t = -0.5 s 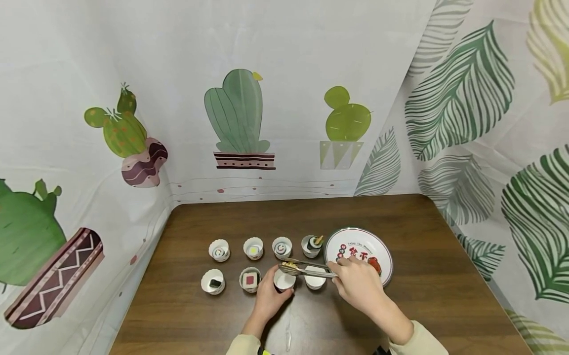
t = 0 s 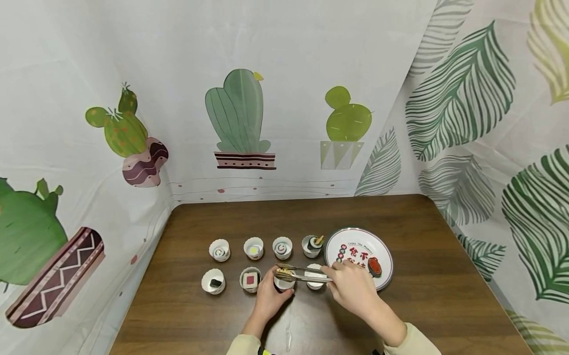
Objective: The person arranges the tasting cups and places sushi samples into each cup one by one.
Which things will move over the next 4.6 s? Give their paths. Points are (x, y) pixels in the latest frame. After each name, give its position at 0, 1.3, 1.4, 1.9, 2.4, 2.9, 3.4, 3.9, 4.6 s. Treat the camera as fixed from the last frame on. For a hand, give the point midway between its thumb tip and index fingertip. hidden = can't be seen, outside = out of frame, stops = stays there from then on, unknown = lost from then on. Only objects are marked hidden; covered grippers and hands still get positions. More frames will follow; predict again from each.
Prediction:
metal tongs: (306, 275) (313, 270) (316, 269) (340, 261) (360, 260) (377, 264) (393, 271) stops
right hand: (329, 277) (338, 274) (340, 273) (362, 269) (384, 269) (402, 276) (419, 284) (423, 290) (421, 290)

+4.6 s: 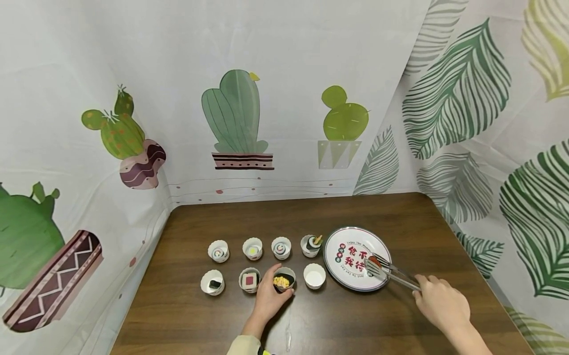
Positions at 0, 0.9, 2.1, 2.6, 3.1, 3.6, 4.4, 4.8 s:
metal tongs: (394, 273) (394, 272) (394, 272) (390, 271) (384, 269) (379, 266) (370, 266) (364, 269)
red roe sushi: (373, 264) (374, 263) (374, 261) (369, 259) (364, 257) (358, 254) (348, 254) (341, 258)
left hand: (288, 278) (288, 278) (300, 269) (312, 271) (318, 272) stops
right hand: (420, 288) (419, 287) (420, 285) (415, 285) (409, 282) (403, 279) (395, 278) (389, 280)

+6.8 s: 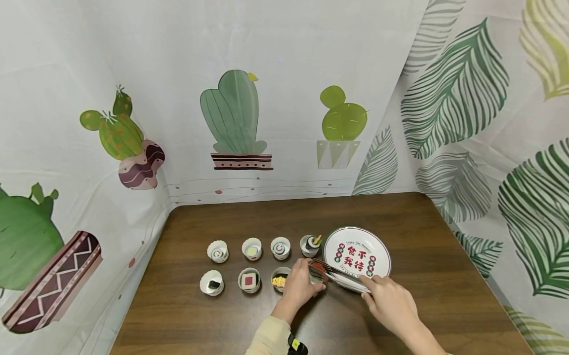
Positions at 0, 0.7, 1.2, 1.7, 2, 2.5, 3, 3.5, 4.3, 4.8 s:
metal tongs: (340, 277) (345, 278) (352, 275) (359, 268) (364, 265) (372, 267) (378, 267) (379, 267) (380, 267) (383, 268)
left hand: (320, 274) (320, 274) (320, 275) (321, 275) (321, 275) (321, 275) (321, 274) (322, 271) (315, 264) (297, 264)
right hand: (365, 288) (368, 287) (376, 283) (383, 280) (389, 278) (396, 279) (401, 282) (401, 283) (404, 283) (406, 287)

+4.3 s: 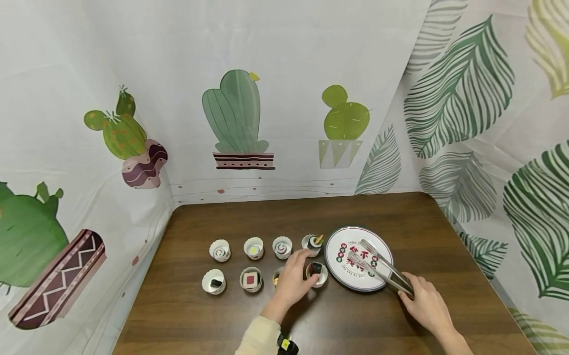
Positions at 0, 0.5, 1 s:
left hand: (316, 264) (298, 264) (284, 267)

